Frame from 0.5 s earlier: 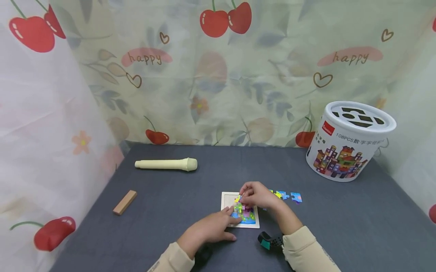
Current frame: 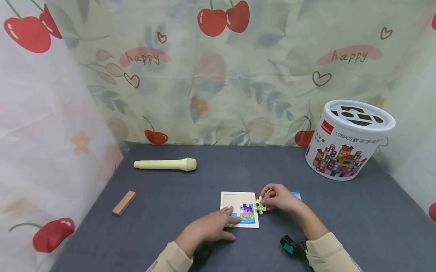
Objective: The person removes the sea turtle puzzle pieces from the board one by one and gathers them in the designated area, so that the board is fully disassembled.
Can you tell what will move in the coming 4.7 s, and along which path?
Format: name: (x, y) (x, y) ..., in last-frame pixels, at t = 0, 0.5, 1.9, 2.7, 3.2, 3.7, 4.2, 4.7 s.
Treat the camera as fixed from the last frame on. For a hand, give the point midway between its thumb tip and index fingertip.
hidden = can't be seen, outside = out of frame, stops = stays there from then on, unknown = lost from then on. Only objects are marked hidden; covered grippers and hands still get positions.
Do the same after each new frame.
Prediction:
yellow, green and purple puzzle piece: (261, 206) (279, 206) (282, 207) stops
right hand: (259, 197) (276, 196) (280, 199) (280, 199) (280, 200) (280, 201) (279, 207) (278, 206)

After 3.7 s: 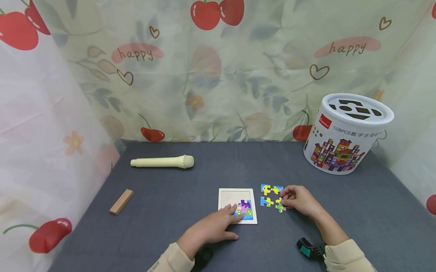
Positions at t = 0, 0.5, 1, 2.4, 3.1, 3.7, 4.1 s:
purple and blue puzzle piece: (246, 204) (246, 204) (246, 204) (245, 204) (246, 203) (250, 200) (266, 201)
right hand: (278, 197) (277, 203) (276, 202) (242, 202) (243, 200) (248, 196) (263, 196)

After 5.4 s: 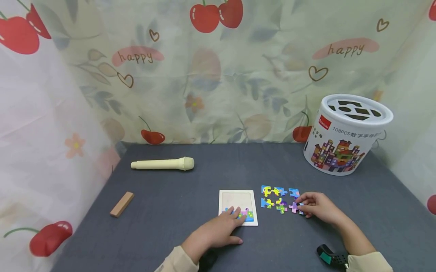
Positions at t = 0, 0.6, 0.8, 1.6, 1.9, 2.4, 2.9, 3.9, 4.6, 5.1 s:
right hand: (292, 202) (292, 202) (293, 202) (295, 202) (295, 202) (291, 197) (264, 191) (228, 209) (227, 211) (228, 207)

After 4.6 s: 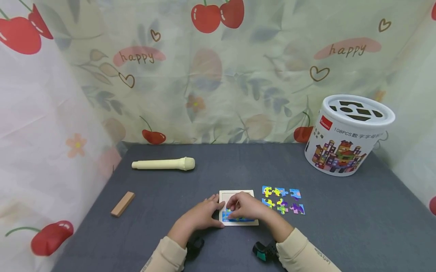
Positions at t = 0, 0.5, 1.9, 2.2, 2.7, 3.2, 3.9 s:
blue corner puzzle piece: (227, 215) (227, 214) (248, 215) (258, 215) (267, 217) stops
right hand: (228, 211) (228, 207) (248, 204) (257, 205) (265, 208) stops

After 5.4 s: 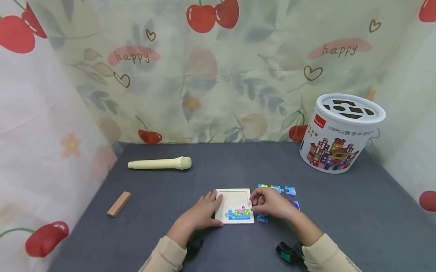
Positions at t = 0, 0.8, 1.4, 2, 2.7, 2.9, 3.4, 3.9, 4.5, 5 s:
right hand: (250, 203) (236, 209) (237, 210) (236, 210) (236, 207) (236, 206) (235, 207) (233, 208) (232, 208) (233, 211)

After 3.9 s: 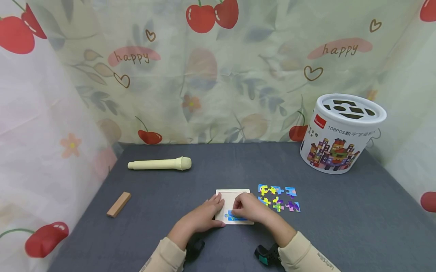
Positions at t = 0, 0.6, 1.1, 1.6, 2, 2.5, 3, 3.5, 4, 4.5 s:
blue and green puzzle piece: (233, 216) (233, 216) (232, 213) (233, 213) (246, 217) (268, 221) (279, 221) stops
right hand: (233, 209) (232, 208) (233, 212) (233, 211) (247, 214) (267, 217) (277, 218) stops

